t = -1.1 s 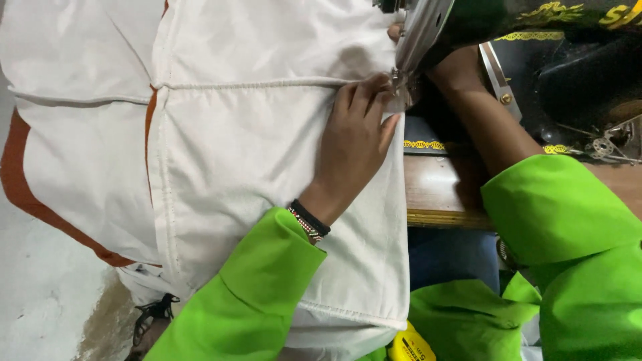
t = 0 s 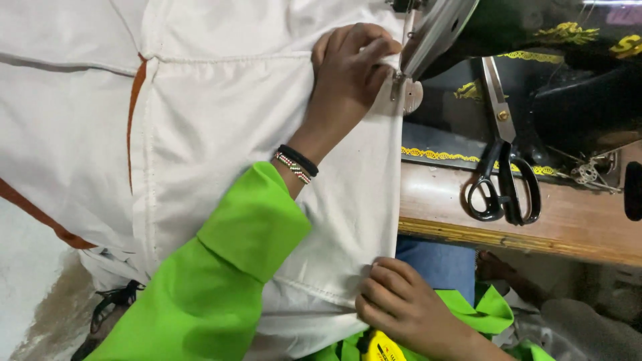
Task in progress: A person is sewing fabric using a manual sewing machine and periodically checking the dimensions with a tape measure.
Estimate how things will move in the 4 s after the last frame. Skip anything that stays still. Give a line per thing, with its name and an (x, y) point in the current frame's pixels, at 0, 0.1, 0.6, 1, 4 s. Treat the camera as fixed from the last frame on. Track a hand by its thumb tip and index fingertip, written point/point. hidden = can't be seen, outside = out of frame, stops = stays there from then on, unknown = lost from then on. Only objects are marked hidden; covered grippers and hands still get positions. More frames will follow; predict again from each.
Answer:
white fabric cover with rust-orange panels: (216, 150) (213, 150) (205, 147) (215, 128) (207, 106)
left hand: (386, 68)/(396, 53) (392, 65)/(398, 52) (400, 57)/(397, 48) (421, 48)/(390, 34) (317, 86)/(321, 30)
right hand: (357, 299)/(366, 301) (357, 301)/(363, 298) (361, 303)/(368, 285) (368, 282)/(367, 268) (394, 140)/(388, 113)

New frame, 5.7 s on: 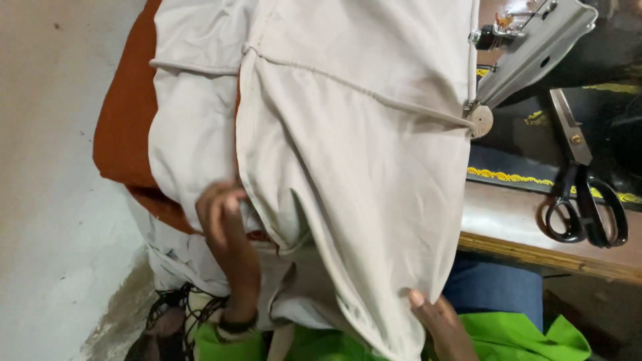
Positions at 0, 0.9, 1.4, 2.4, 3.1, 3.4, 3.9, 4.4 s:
white fabric cover with rust-orange panels: (306, 155) (296, 200) (291, 212) (288, 208) (285, 242) (289, 209) (292, 210) (294, 213)
yellow tape measure: outside outside outside outside outside outside (450, 353) (352, 340)
left hand: (232, 195)/(245, 185) (172, 267)/(179, 258) (84, 244)/(88, 245) (373, 342)/(364, 344) outside outside (211, 275)/(201, 261) (220, 300)/(217, 293)
right hand: (398, 300)/(395, 289) (389, 338)/(374, 303) (365, 334)/(370, 285) (379, 332)/(380, 326) (372, 281)/(363, 282) (409, 308)/(406, 311) outside/(425, 332) outside/(335, 327)

